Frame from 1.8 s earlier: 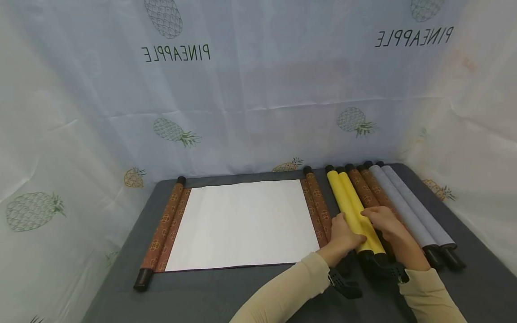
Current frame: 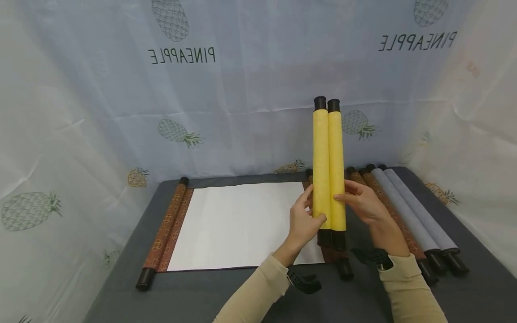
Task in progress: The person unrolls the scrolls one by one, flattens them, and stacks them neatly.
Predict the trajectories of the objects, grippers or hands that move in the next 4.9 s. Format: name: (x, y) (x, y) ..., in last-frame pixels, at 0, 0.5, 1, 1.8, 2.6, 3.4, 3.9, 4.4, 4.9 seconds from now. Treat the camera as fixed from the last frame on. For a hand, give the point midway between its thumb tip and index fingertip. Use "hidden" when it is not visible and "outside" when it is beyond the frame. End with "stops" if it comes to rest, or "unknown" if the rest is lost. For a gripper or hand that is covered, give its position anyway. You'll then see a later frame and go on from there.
yellow scroll with black end caps: (329, 170) (302, 165) (292, 167) (289, 167) (295, 172) (293, 169) (290, 168) stops
left hand: (320, 199) (298, 195) (288, 196) (281, 194) (286, 197) (281, 197) (275, 192) (269, 192) (277, 193)
right hand: (337, 187) (310, 183) (300, 187) (300, 184) (305, 189) (306, 186) (309, 185) (308, 184) (312, 184)

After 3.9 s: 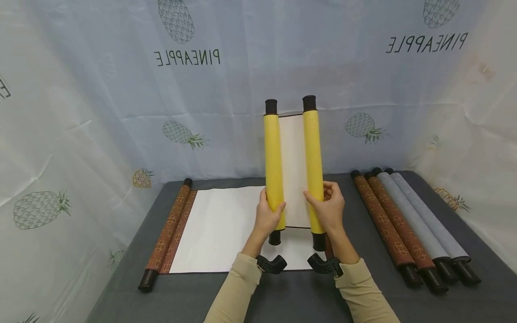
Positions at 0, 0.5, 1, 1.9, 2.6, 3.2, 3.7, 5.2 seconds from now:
left hand: (278, 195) (273, 195) (281, 196) (274, 195) (270, 195) (265, 192) stops
right hand: (313, 189) (312, 187) (317, 187) (318, 191) (316, 188) (322, 189) (326, 186) (321, 191)

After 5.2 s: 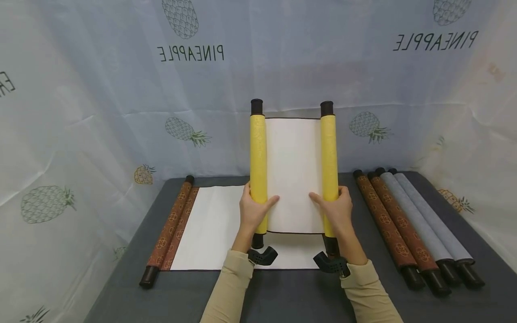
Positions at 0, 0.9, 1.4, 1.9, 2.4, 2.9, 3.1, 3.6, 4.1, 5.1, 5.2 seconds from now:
left hand: (267, 189) (262, 191) (260, 191) (257, 190) (252, 186) (252, 187) (255, 187) (254, 188) (250, 188) (245, 188) (242, 187)
right hand: (324, 191) (330, 191) (331, 190) (335, 189) (342, 187) (343, 187) (342, 187) (341, 191) (342, 191) (344, 188) (343, 186)

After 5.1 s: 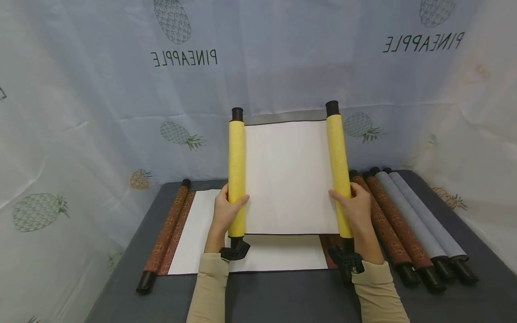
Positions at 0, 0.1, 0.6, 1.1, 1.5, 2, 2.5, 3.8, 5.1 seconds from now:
left hand: (240, 190) (237, 189) (231, 189) (232, 192) (235, 193) (235, 193) (233, 195) (222, 188) (220, 191)
right hand: (338, 188) (337, 186) (343, 187) (344, 188) (340, 190) (342, 194) (345, 193) (351, 188) (350, 192)

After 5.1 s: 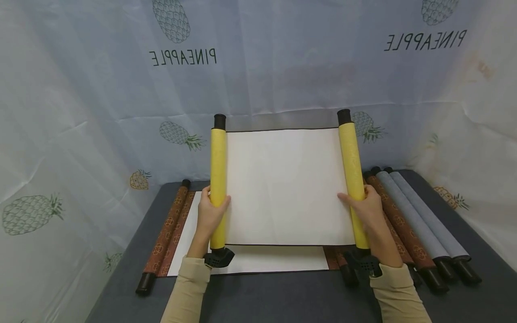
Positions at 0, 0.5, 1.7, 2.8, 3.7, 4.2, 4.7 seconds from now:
left hand: (220, 191) (220, 192) (210, 188) (206, 189) (201, 185) (197, 186) (196, 187)
right hand: (352, 192) (352, 192) (351, 193) (358, 191) (360, 193) stops

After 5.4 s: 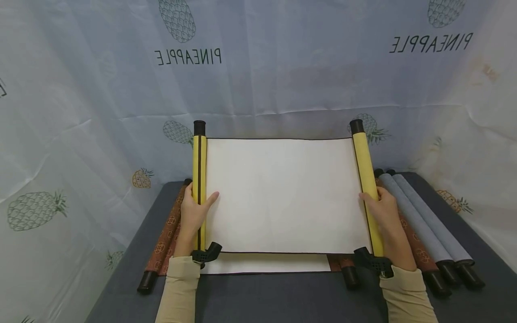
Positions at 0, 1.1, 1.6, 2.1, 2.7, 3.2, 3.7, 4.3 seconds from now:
left hand: (203, 187) (204, 192) (201, 192) (201, 192) (200, 191) (198, 190) (194, 189) (189, 187)

